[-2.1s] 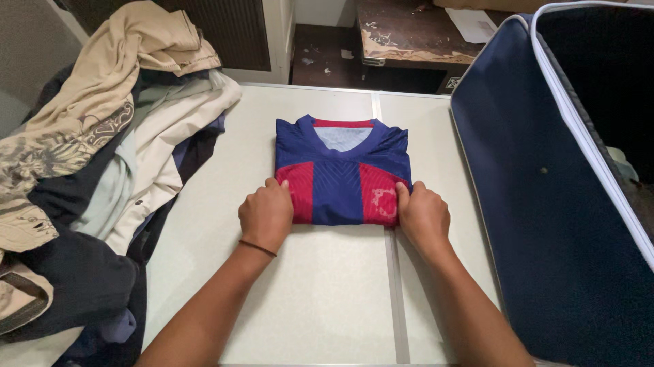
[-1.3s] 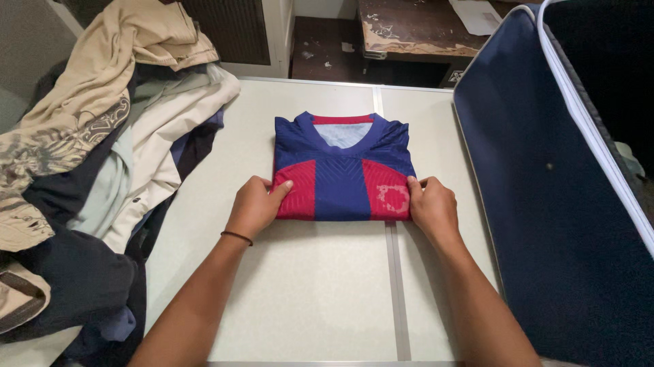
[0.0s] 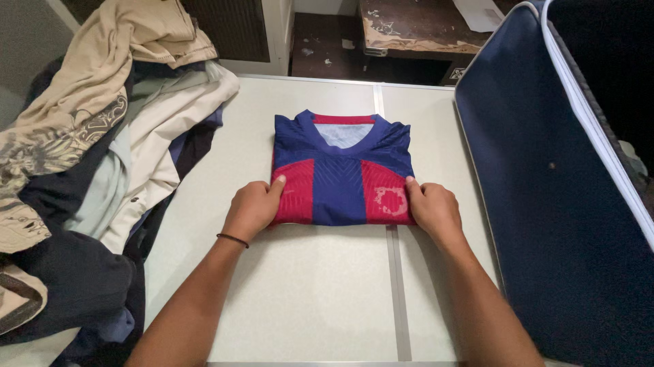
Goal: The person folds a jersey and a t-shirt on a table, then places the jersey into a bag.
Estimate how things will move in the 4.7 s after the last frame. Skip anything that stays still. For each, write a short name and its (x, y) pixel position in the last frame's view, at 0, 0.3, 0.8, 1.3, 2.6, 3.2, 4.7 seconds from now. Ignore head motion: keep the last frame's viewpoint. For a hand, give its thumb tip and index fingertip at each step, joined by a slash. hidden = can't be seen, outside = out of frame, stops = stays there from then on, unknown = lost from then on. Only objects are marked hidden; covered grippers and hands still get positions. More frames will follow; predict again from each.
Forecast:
blue and red jersey: (341, 170) (340, 171) (339, 171) (338, 170) (337, 186) (336, 188) (395, 184)
left hand: (280, 180)/(271, 206) (277, 185)/(265, 195) (277, 177)/(266, 179) (278, 184)/(264, 184) (277, 173)/(262, 181) (277, 174)/(269, 176) (340, 153)/(331, 142)
right hand: (411, 179)/(416, 203) (412, 182)/(417, 197) (409, 177)/(416, 193) (405, 181)/(416, 192) (401, 181)/(401, 191) (400, 176)/(407, 177) (472, 168)/(478, 162)

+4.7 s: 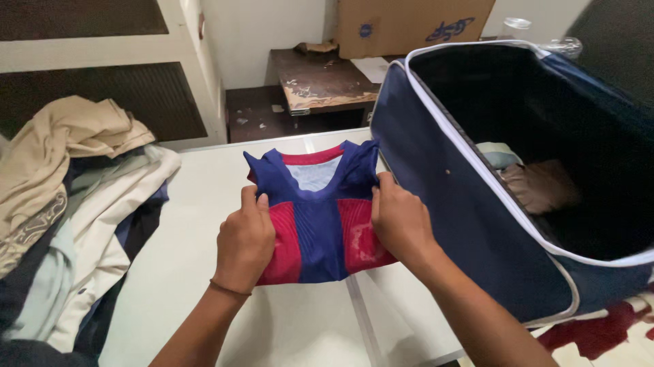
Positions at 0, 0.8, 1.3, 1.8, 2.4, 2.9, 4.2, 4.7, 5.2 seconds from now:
blue and red jersey: (319, 216) (478, 162) (549, 121) (512, 105) (473, 117) (463, 132) (450, 139) stops
left hand: (265, 199)/(257, 193) (424, 117)/(414, 112) (519, 69)/(502, 64) (482, 67)/(468, 58) (445, 87)/(432, 83) (435, 109)/(417, 97) (432, 160)/(419, 158) (419, 151)/(405, 147) (419, 148)/(406, 141)
right hand: (376, 188)/(381, 183) (555, 122)/(562, 112) (615, 88)/(624, 82) (559, 82)/(569, 78) (514, 96)/(518, 90) (502, 114)/(504, 109) (463, 146)/(463, 121) stops

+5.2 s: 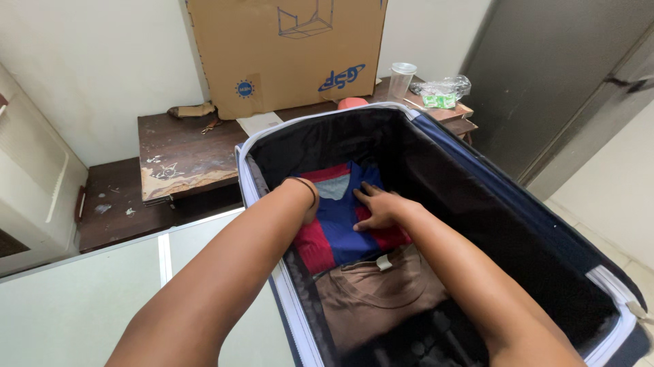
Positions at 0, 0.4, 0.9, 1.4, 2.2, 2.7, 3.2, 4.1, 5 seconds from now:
left hand: (311, 230)/(300, 217) (311, 232)/(301, 216) (306, 265)/(296, 247) (315, 266)/(299, 259) (318, 266)/(304, 257) (320, 260)/(304, 245) (316, 264)/(299, 256) (324, 239)/(312, 222) (162, 337)/(159, 290)
right hand: (357, 230)/(356, 188) (363, 242)/(362, 187) (369, 253)/(367, 189) (387, 214)/(401, 216) (395, 209)/(392, 194) (357, 222)/(361, 192) (370, 247)/(380, 228) (364, 224)/(380, 211) outside/(170, 304)

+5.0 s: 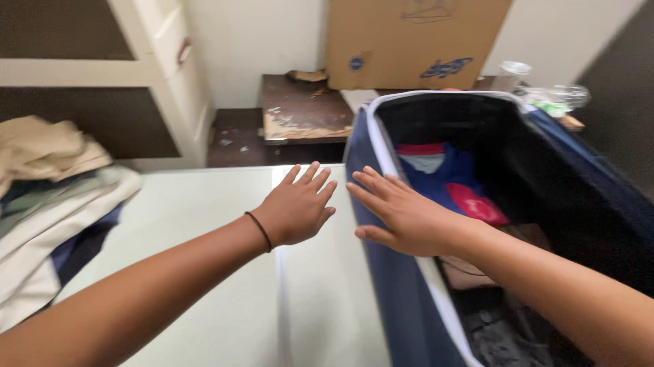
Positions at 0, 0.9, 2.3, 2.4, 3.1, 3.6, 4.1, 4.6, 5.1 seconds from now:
beige printed t-shirt: (43, 151) (43, 151) (43, 151) (43, 151) outside outside outside (140, 245) (206, 252)
left hand: (332, 211)/(333, 181) (217, 281)/(212, 240) (38, 274)/outside (19, 263)/outside outside (20, 261)/(19, 256) (135, 265)/(131, 256) (217, 282)/(208, 275) (202, 240)/(185, 233)
right hand: (360, 235)/(353, 184) (268, 293)/(264, 235) (98, 245)/(82, 201) (83, 237)/(62, 198) (26, 223)/outside (67, 223)/(72, 222) (157, 236)/(163, 228) (246, 260)/(242, 215) (296, 257)/(302, 251)

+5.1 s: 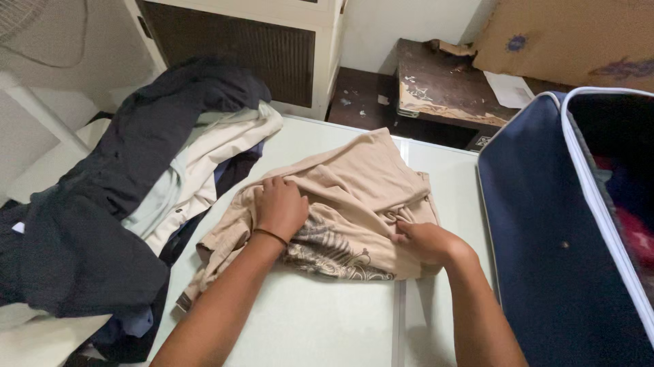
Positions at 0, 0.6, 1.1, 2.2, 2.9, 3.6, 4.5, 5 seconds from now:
beige printed t-shirt: (327, 214) (328, 224) (336, 235) (342, 241) (356, 249) (353, 248) (360, 241) (369, 234)
left hand: (305, 199)/(288, 189) (313, 227)/(322, 179) (307, 244)/(329, 197) (300, 221)/(296, 187) (316, 226)/(334, 217) (300, 215)/(303, 212) (288, 214)/(295, 216) (254, 193)/(254, 196)
right hand: (396, 237)/(397, 232) (363, 195)/(358, 185) (397, 201)/(406, 184) (374, 210)/(379, 194) (362, 216)/(354, 199) (378, 236)/(388, 207) (356, 192)/(359, 172) (402, 196)/(426, 192)

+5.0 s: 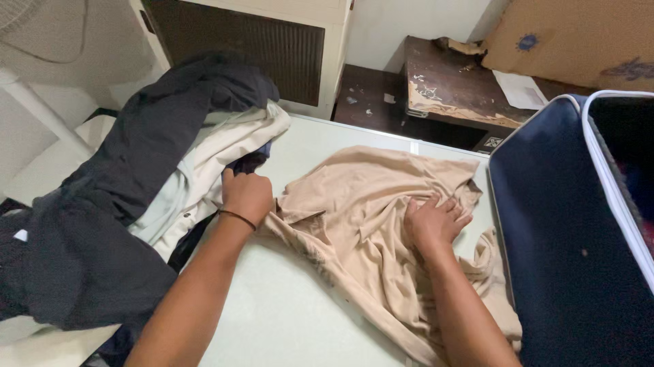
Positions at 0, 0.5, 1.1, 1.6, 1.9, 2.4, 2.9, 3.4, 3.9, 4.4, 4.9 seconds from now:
beige printed t-shirt: (380, 240) (380, 244) (380, 234) (385, 234) (386, 230) (376, 231) (366, 228) (372, 229) (368, 229) (370, 214) (370, 210)
left hand: (262, 195)/(262, 198) (313, 173)/(310, 168) (301, 138)/(301, 140) (343, 194)/(335, 172) (340, 231)/(338, 192) (268, 209)/(271, 194) (288, 159)/(282, 152) (328, 187)/(315, 164) (333, 174)/(322, 162) (341, 149)/(328, 131) (349, 154)/(343, 135)
right hand: (413, 200)/(437, 196) (374, 194)/(370, 180) (368, 206)/(370, 183) (366, 210)/(374, 176) (374, 187)/(387, 164) (377, 188)/(402, 167) (368, 208)/(409, 185) (389, 195)/(412, 169) (389, 178)/(400, 167) (392, 168)/(405, 147) (396, 159)/(409, 146)

